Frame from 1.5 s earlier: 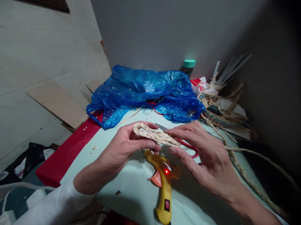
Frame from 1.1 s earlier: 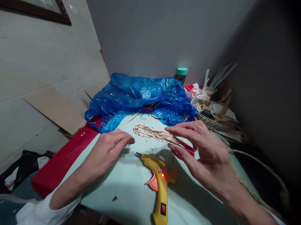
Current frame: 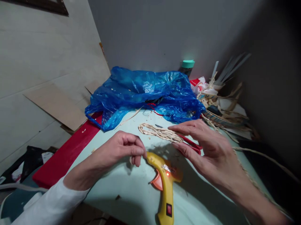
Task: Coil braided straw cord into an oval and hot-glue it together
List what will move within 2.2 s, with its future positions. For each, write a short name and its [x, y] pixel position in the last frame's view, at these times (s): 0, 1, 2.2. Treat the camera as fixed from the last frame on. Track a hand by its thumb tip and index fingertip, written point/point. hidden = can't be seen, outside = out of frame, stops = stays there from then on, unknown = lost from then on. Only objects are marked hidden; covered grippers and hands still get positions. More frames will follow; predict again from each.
coiled braided straw cord: [160, 133] [154, 143] [148, 150]
left hand: [147, 149]/[145, 157] [157, 147]/[159, 135] [159, 153]/[156, 140]
right hand: [175, 141]/[170, 132] [170, 149]/[163, 141] [167, 154]/[159, 147]

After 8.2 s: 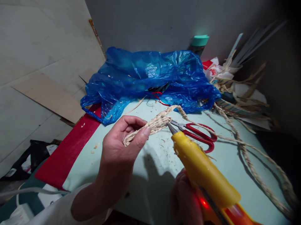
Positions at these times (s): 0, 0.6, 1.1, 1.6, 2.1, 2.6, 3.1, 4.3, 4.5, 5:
coiled braided straw cord: [150, 128] [149, 126] [149, 128] [141, 125] [135, 118] [159, 139] [165, 145] [166, 154] [168, 152] [168, 156]
yellow hot glue gun: hidden hidden hidden hidden [190, 163] [190, 174] stops
left hand: [149, 125]/[144, 126] [150, 124]/[145, 126] [150, 125]/[147, 126] [143, 121]/[140, 122] [135, 114]/[131, 112] [160, 131]/[165, 130] [180, 154]/[176, 139] [175, 154]/[175, 147] [176, 155]/[173, 144] [180, 158]/[181, 149]

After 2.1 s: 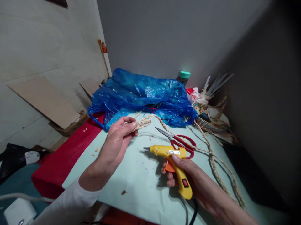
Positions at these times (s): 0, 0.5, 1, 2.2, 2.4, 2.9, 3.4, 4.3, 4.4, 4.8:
coiled braided straw cord: [139, 126] [155, 141] [159, 146] [159, 153] [160, 151] [160, 154] [162, 148] [164, 147] [165, 148] [167, 152]
yellow hot glue gun: [175, 160] [175, 168] stops
left hand: [139, 123]/[135, 121] [156, 136]/[159, 135] [168, 152]/[166, 143] [165, 154]/[165, 149] [166, 154]/[164, 147] [168, 156]/[169, 149] [166, 157]/[163, 132] [161, 154]/[162, 132] [161, 153]/[164, 141] [162, 151]/[168, 149]
right hand: [169, 154]/[164, 171] [183, 148]/[186, 147] [171, 150]/[169, 145] [175, 153]/[174, 157] [177, 154]/[175, 155] [176, 151]/[173, 151] [180, 151]/[177, 148] [181, 152]/[179, 146] [181, 153]/[179, 147] [181, 156]/[178, 153]

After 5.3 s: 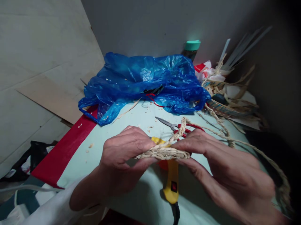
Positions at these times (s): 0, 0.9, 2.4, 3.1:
coiled braided straw cord: [163, 153] [159, 146] [163, 150] [164, 146]
left hand: [161, 154]/[162, 156] [164, 154]/[163, 143] [166, 173]/[162, 141] [154, 146]/[159, 144]
right hand: [180, 156]/[175, 151] [178, 146]/[173, 143] [174, 155]/[170, 147] [170, 169]/[169, 141]

